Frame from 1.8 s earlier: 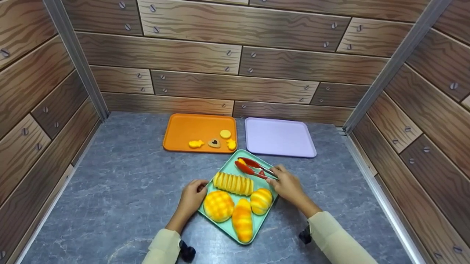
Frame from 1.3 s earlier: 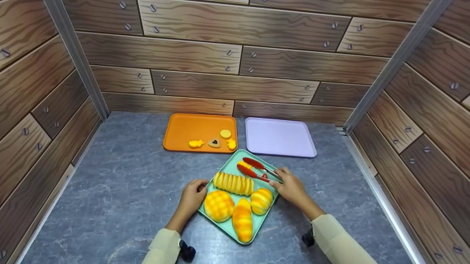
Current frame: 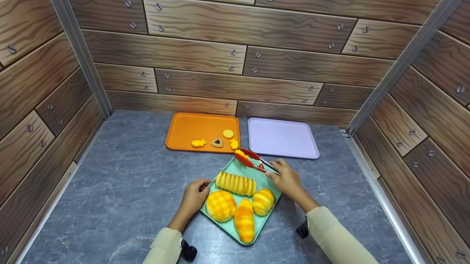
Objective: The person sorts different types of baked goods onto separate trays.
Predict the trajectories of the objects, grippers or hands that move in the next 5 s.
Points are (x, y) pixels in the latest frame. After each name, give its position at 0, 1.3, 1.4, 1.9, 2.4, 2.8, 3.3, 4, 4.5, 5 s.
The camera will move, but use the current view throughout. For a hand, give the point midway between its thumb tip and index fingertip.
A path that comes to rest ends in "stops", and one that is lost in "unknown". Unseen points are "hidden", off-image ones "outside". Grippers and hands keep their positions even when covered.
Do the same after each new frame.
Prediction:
red-tipped tongs: (256, 161) (223, 141) (221, 139) (216, 135) (222, 134) (229, 141) (241, 149) (260, 179) (260, 187) (259, 187)
yellow fish-shaped cookie: (242, 154) (212, 135) (211, 133) (207, 130) (208, 134) stops
right hand: (273, 170) (240, 149) (238, 149) (233, 146) (238, 145) (246, 149) (259, 159) (278, 185) (279, 191) (279, 192)

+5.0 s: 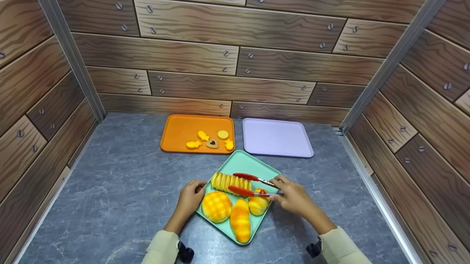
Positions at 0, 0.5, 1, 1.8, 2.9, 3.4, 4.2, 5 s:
red-tipped tongs: (255, 186) (260, 183) (275, 166) (308, 152) (308, 153) (300, 169) (291, 197) (282, 205)
long ridged bread loaf: (231, 183) (234, 178) (253, 155) (298, 139) stops
right hand: (274, 191) (278, 189) (290, 177) (317, 166) (318, 167) (313, 182) (308, 207) (299, 214)

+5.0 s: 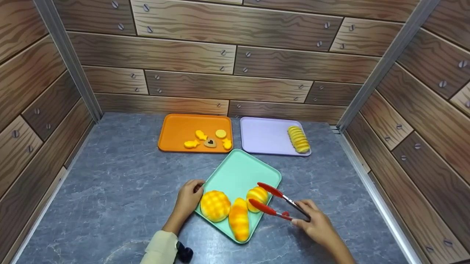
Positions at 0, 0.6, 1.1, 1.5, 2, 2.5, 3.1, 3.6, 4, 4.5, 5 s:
red-tipped tongs: (281, 203) (282, 196) (289, 177) (296, 161) (294, 152) (291, 152) (289, 159) (271, 176) (254, 186) (241, 205) (238, 206)
small striped bun: (257, 199) (259, 189) (269, 168) (280, 151) (283, 146) stops
right hand: (297, 212) (299, 205) (306, 189) (310, 175) (308, 164) (304, 164) (302, 171) (287, 186) (273, 194) (260, 208) (257, 209)

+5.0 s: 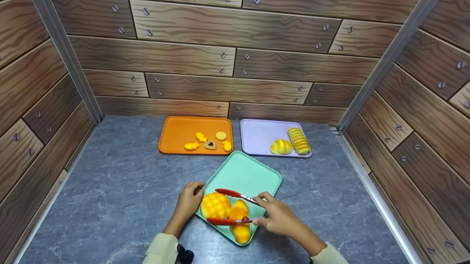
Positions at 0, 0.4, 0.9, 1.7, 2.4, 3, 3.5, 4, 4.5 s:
red-tipped tongs: (239, 208) (239, 208) (240, 206) (254, 177) (273, 142) (277, 137) (278, 136) (274, 140) (268, 154)
round checkered bun: (216, 208) (215, 207) (215, 204) (232, 171) (263, 135) (270, 130) stops
right hand: (257, 211) (257, 212) (259, 210) (273, 184) (291, 153) (288, 147) (290, 148) (289, 153) (283, 168)

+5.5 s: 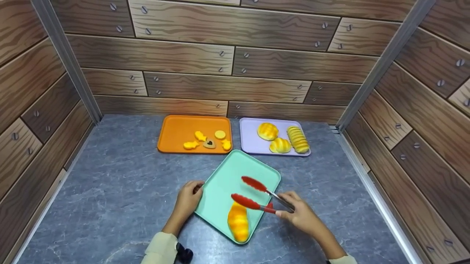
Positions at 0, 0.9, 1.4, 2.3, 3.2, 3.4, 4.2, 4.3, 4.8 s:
red-tipped tongs: (263, 198) (259, 209) (259, 205) (260, 204) (268, 176) (269, 167) (273, 145) stops
orange croissant: (238, 221) (238, 220) (237, 217) (236, 217) (243, 179) (245, 170) (252, 144) (253, 142) (257, 141)
right hand: (281, 204) (276, 213) (277, 210) (277, 210) (284, 183) (285, 177) (286, 158) (285, 158) (282, 157)

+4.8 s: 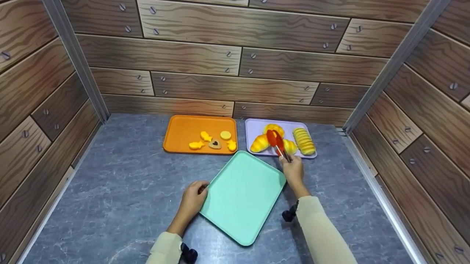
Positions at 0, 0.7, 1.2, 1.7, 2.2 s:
red-tipped tongs: (278, 144) (279, 145) (289, 156) (308, 176) (306, 180)
right hand: (287, 159) (292, 158) (304, 171) (319, 189) (319, 195)

